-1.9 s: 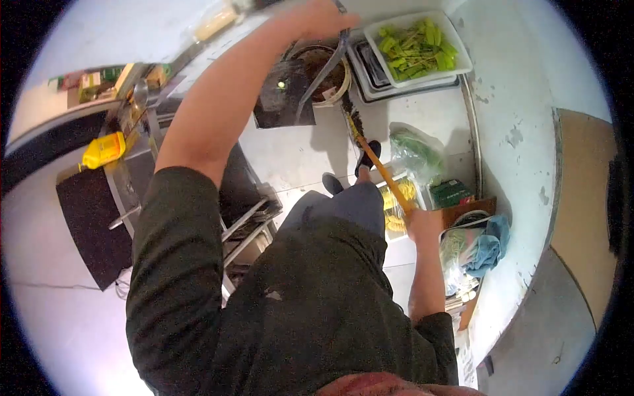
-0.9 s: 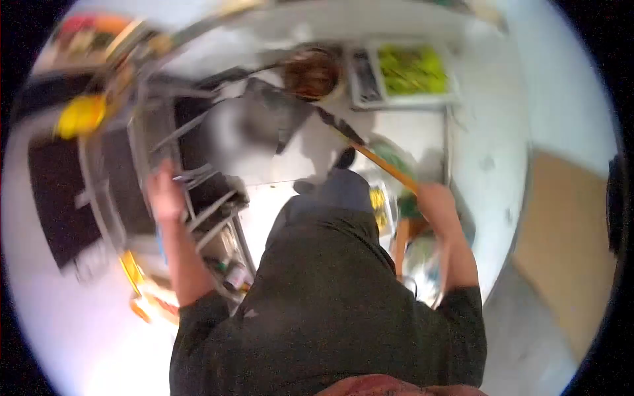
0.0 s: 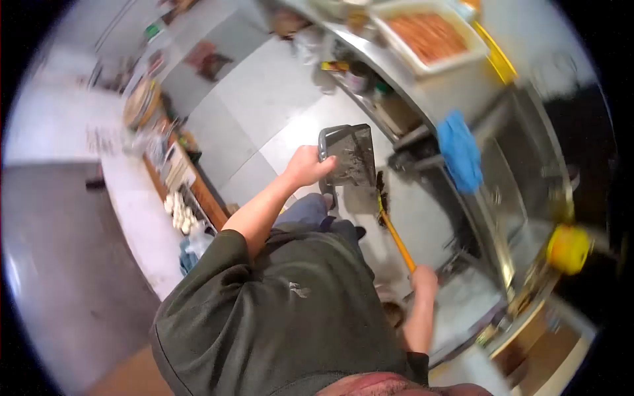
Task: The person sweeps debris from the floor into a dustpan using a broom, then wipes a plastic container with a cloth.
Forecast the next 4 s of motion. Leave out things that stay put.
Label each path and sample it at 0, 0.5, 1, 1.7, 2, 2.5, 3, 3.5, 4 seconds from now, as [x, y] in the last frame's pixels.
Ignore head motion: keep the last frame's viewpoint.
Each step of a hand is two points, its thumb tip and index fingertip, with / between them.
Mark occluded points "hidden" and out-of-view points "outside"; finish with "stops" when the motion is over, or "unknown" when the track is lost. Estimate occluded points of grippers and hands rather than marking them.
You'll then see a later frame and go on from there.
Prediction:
dark long-handled dustpan: [349, 158] [276, 98] [216, 66] [176, 32] [168, 28] [152, 28] [138, 37] [133, 46] [135, 59]
broom with orange handle: [391, 228] [337, 111] [275, 45] outside outside outside outside [142, 18] [131, 29]
left hand: [333, 159]/[321, 165] [199, 85]/[202, 95] [141, 40]/[143, 44] [137, 6]/[139, 8] [136, 4]/[137, 6] [126, 7]/[128, 7] [115, 18]/[116, 19] [113, 25]/[114, 27] [112, 39]/[114, 41]
right hand: [416, 272]/[417, 271] [351, 109]/[360, 104] [269, 23]/[275, 23] outside outside outside outside [127, 5]/[128, 5] [114, 20]/[115, 21]

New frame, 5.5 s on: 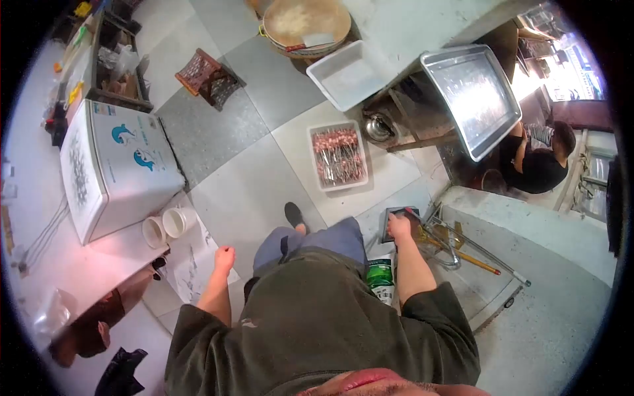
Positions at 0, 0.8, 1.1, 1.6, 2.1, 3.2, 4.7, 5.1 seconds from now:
empty white plastic tub: [347, 75] [347, 72] [341, 65] [306, 11] outside outside outside outside
left hand: [231, 248]/[232, 250] [172, 166]/[171, 174] [166, 138]/[165, 147] [155, 109]/[154, 115] unknown
right hand: [389, 215]/[389, 221] [346, 106]/[351, 109] [349, 105]/[352, 109] [320, 60]/[322, 66] outside outside unknown

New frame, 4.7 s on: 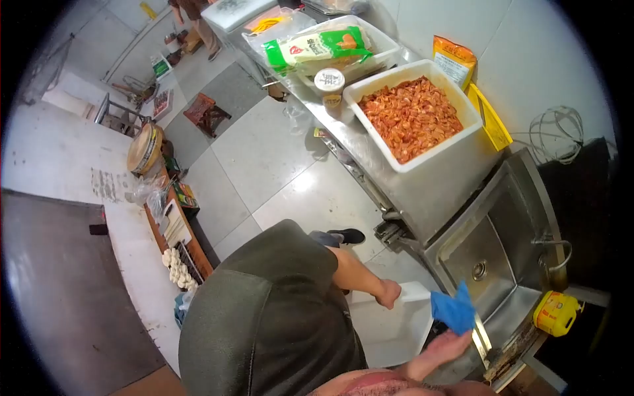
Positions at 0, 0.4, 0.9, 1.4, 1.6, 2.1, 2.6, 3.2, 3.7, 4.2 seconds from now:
empty white plastic tub: [391, 325] [398, 339] [413, 339] [417, 341] [415, 340] [410, 341] [407, 344] [416, 349] [403, 373] [395, 393]
blue cloth: [453, 309] outside hidden hidden hidden hidden hidden [348, 379] [281, 372] outside
left hand: [388, 305]/[384, 301] [396, 316]/[392, 312] [410, 315]/[405, 310] [409, 319]/[405, 313] [408, 318]/[402, 312] [401, 321]/[398, 314] [400, 324]/[398, 315] [391, 315]/[391, 306] [412, 347]/[419, 344] [412, 381]/[417, 377]
right hand: [470, 333]/[470, 322] [496, 391]/[500, 374] [511, 389]/[516, 370] [513, 387]/[518, 368] [513, 387]/[518, 367] [511, 387]/[517, 366] [497, 387]/[502, 367] [371, 388]/[367, 375] [292, 381]/[292, 377] outside

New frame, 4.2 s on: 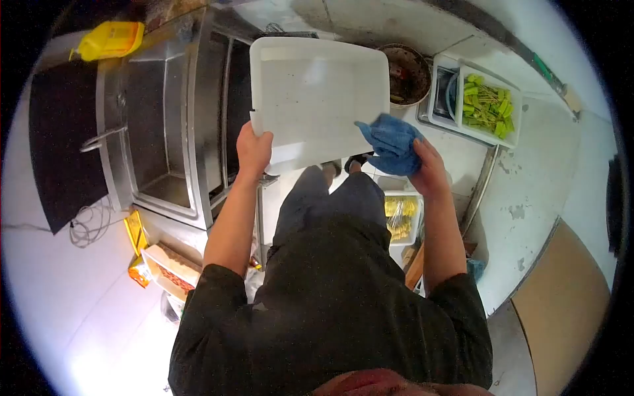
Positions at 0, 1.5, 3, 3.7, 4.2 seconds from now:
empty white plastic tub: [319, 104] [343, 77] [336, 65] [325, 59] [327, 59]
blue cloth: [392, 144] [319, 53] [291, 89] [308, 66] [313, 46]
left hand: [267, 134]/[264, 123] [293, 100]/[289, 93] [287, 87]/[280, 79] stops
right hand: [415, 140]/[403, 129] [325, 52]/[329, 40] [306, 101]/[294, 95] [321, 83]/[308, 74] [317, 58]/[311, 46]

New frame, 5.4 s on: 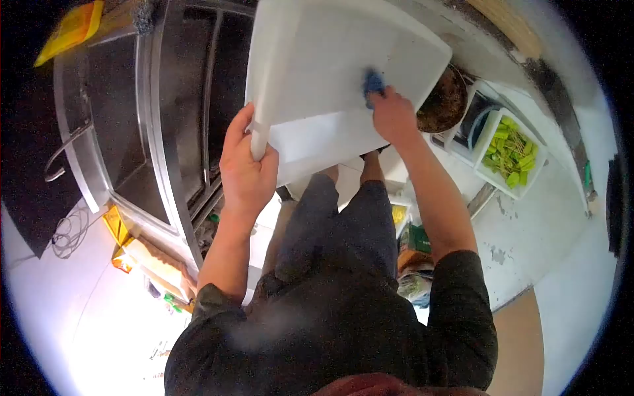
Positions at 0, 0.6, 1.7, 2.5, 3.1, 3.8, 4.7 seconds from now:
empty white plastic tub: [337, 84] [396, 99] [427, 131] [454, 128] [435, 149] [422, 157] [411, 150]
blue cloth: [373, 86] [391, 99] [483, 162] [487, 164] [417, 86] [454, 79] [417, 102]
left hand: [267, 145]/[268, 129] [345, 183]/[341, 158] [404, 209]/[400, 221] [415, 205]/[411, 221] [397, 244]/[399, 248] [379, 244]/[381, 258] [374, 241]/[376, 255]
right hand: [377, 111]/[372, 98] [407, 122]/[395, 111] [490, 169]/[493, 154] [493, 169]/[492, 151] [419, 97]/[419, 77] [456, 81]/[456, 60] [427, 112]/[417, 94]

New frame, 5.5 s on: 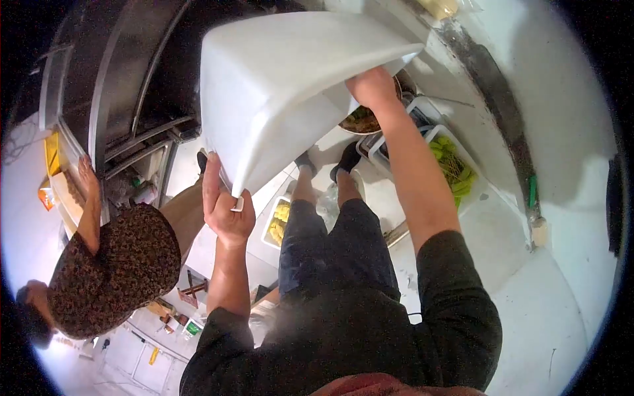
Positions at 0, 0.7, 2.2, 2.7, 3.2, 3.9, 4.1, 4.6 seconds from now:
empty white plastic tub: [295, 87] [296, 82] [278, 83] [276, 81] [274, 77] [288, 75] [281, 71] [282, 73]
blue cloth: hidden hidden hidden hidden [347, 95] [342, 110] [344, 102] [340, 77]
left hand: [238, 184]/[233, 199] [234, 174]/[235, 180] [222, 165]/[211, 177] [221, 171]/[201, 147] [217, 173]/[200, 151] [227, 165]/[212, 143] [230, 161]/[224, 149] [235, 157]/[231, 169]
right hand: [348, 76]/[352, 56] [324, 70]/[318, 59] [326, 80]/[327, 69] [321, 80]/[322, 67] [337, 81]/[331, 69] [335, 97]/[330, 91] [362, 111]/[357, 104] [346, 84]/[344, 75]

